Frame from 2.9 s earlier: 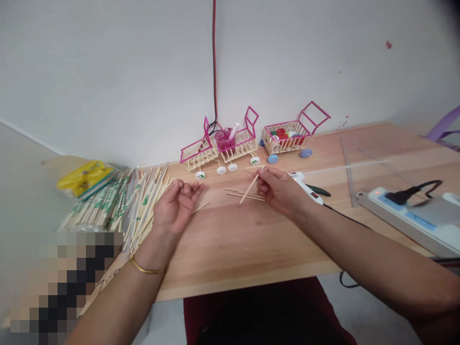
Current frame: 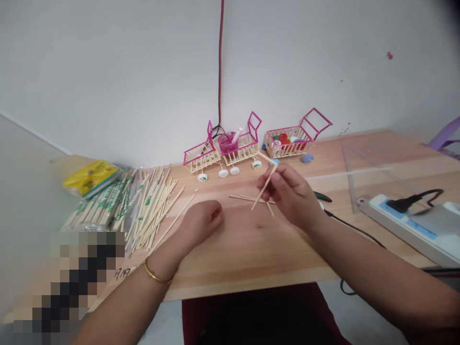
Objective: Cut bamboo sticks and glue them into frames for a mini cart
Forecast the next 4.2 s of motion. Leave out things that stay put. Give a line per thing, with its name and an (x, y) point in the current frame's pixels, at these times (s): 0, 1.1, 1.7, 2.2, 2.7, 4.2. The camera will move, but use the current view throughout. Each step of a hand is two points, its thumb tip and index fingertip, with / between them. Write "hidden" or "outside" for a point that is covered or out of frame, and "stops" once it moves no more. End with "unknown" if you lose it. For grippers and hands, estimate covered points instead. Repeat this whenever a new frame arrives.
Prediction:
L-shaped bamboo stick frame: (267, 180) (252, 183) (235, 195) (211, 195) (218, 198) (228, 226)
left hand: (218, 214)/(217, 219) (218, 198)/(220, 204) (226, 206)/(226, 209) (202, 190)/(200, 193) (210, 193)/(209, 197) (176, 187)/(185, 198)
right hand: (272, 176)/(267, 181) (238, 210)/(237, 214) (238, 209)/(235, 214) (265, 180)/(264, 191) (240, 213)/(243, 218) (245, 216)/(240, 200)

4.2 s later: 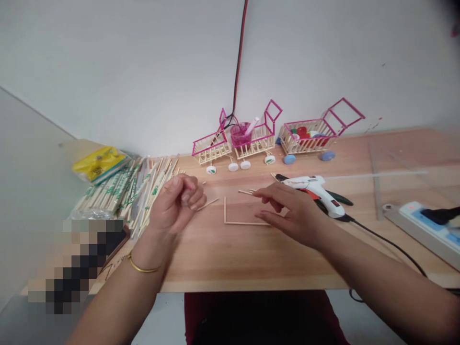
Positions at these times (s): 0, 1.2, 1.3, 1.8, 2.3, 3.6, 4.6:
short bamboo stick: (207, 205) (207, 205) (207, 205) (211, 202) hidden (187, 190) (187, 190)
left hand: (185, 178)/(194, 191) (192, 193)/(193, 194) (184, 188)/(186, 189) (208, 201)/(206, 204) (199, 185)/(199, 185) (226, 220)/(228, 222) (227, 224)/(224, 230)
right hand: (256, 214)/(252, 196) (286, 210)/(298, 227) (293, 197)/(302, 219) (312, 170)/(311, 195) (272, 194)/(270, 196) (259, 223)/(259, 226) (266, 202)/(269, 202)

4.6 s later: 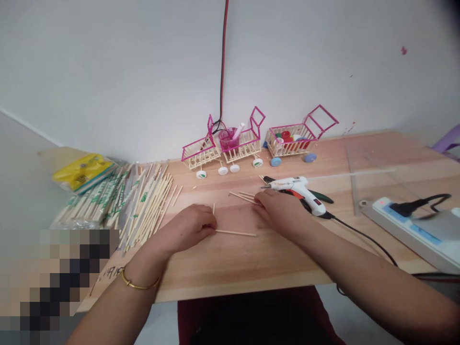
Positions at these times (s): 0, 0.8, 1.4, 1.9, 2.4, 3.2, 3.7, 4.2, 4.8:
long bamboo stick: (247, 199) (234, 212) (232, 218) (232, 217) stops
left hand: (217, 229)/(215, 235) (213, 208)/(218, 208) (212, 213)/(215, 215) (212, 216)/(217, 217) (213, 218)/(219, 219) stops
right hand: (255, 204)/(258, 205) (247, 212)/(247, 215) (244, 215)/(243, 219) (245, 217)/(244, 221) (242, 239)/(240, 239) (239, 235)/(242, 241) (238, 236)/(241, 242) (256, 211)/(256, 215) (253, 222)/(254, 226)

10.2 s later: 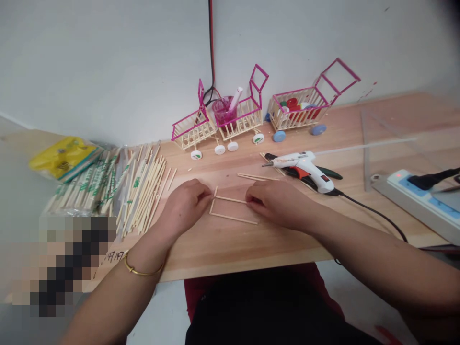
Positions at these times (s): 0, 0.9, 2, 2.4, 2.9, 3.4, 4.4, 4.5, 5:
L-shaped bamboo stick frame: (222, 216) (222, 223) (214, 201) stops
white hot glue gun: (303, 166) (304, 162) (275, 126) (259, 148) (265, 159) (257, 165) (254, 166) stops
left hand: (212, 196)/(214, 197) (213, 201)/(210, 206) (205, 183)/(204, 181) (209, 185)/(207, 182) (207, 186)/(206, 180) (208, 185)/(203, 183) stops
right hand: (250, 202)/(252, 205) (295, 168)/(307, 165) (271, 155)/(275, 153) (266, 169)/(258, 170) (254, 181)/(254, 187) (247, 181)/(249, 185) (245, 182)/(243, 182) stops

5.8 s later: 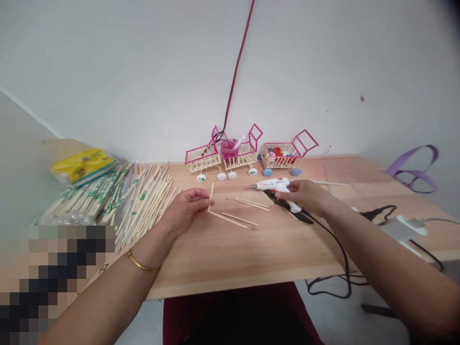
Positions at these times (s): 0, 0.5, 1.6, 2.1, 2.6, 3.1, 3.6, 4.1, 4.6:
L-shaped bamboo stick frame: (218, 216) (220, 223) (221, 229) stops
left hand: (212, 202)/(207, 198) (217, 209)/(211, 205) (214, 213)/(217, 216) stops
right hand: (274, 194)/(283, 196) (276, 197)/(279, 195) (241, 221)/(238, 223) stops

